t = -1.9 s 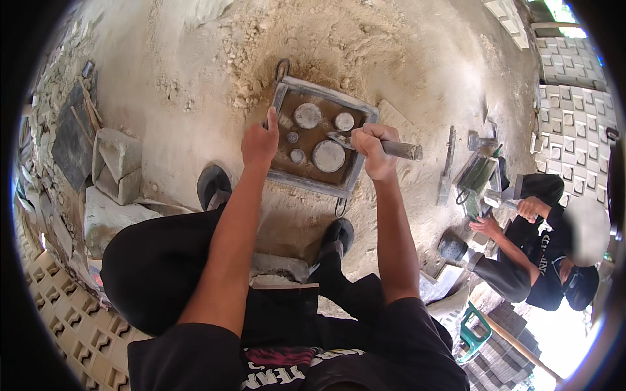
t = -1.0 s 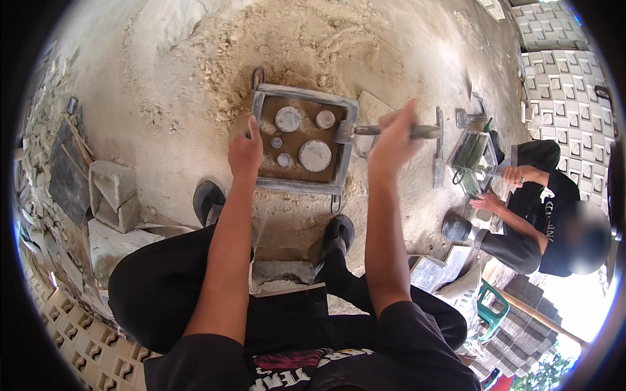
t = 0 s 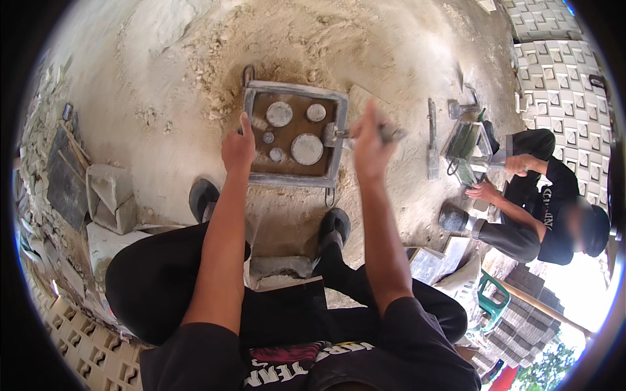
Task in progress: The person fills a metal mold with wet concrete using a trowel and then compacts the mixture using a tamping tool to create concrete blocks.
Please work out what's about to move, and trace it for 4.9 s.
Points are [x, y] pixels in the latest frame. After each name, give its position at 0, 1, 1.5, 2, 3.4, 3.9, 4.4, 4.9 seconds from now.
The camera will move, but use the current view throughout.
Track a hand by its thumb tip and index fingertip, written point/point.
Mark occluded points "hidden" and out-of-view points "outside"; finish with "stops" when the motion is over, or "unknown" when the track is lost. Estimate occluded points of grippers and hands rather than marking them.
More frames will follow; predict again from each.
metal tamping tool with long handle: [364, 134] [351, 179] [330, 189] [334, 187] [322, 190] [290, 199] [309, 190] [263, 168]
left hand: [248, 114]/[244, 134] [224, 132]/[232, 147] [226, 131]/[234, 147] [227, 131]/[237, 147] [227, 131]/[237, 148] [228, 128]/[239, 146] [226, 128]/[238, 147] [219, 135]/[243, 140]
right hand: [378, 106]/[367, 136] [369, 156]/[352, 176] [361, 165]/[354, 193] [370, 166]/[362, 202] [366, 177]/[349, 205] [307, 182]/[306, 210] [314, 164]/[302, 190] [261, 137]/[264, 166]

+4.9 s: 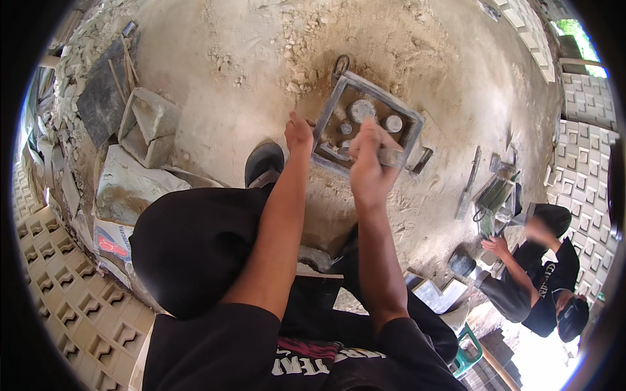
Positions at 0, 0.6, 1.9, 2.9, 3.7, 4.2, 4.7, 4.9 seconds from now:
metal tamping tool with long handle: [360, 154] [357, 151] [370, 155] [346, 161] [374, 166] [360, 150] [367, 190] [394, 192]
right hand: [371, 126]/[361, 153] [345, 146]/[340, 166] [361, 127]/[356, 154] [348, 138]/[346, 159] [345, 137]/[349, 161] [345, 148]/[352, 173] [360, 174]/[367, 192] [386, 180]/[389, 196]

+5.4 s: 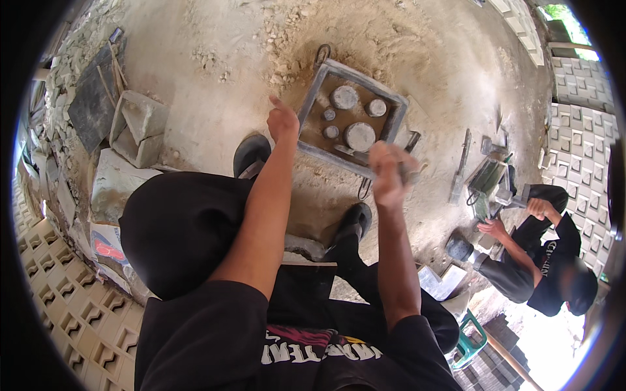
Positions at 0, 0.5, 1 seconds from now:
metal tamping tool with long handle: [376, 163] [359, 168] [381, 156]
right hand: [380, 158]/[379, 170] [361, 157]/[362, 174] [383, 140]/[378, 159]

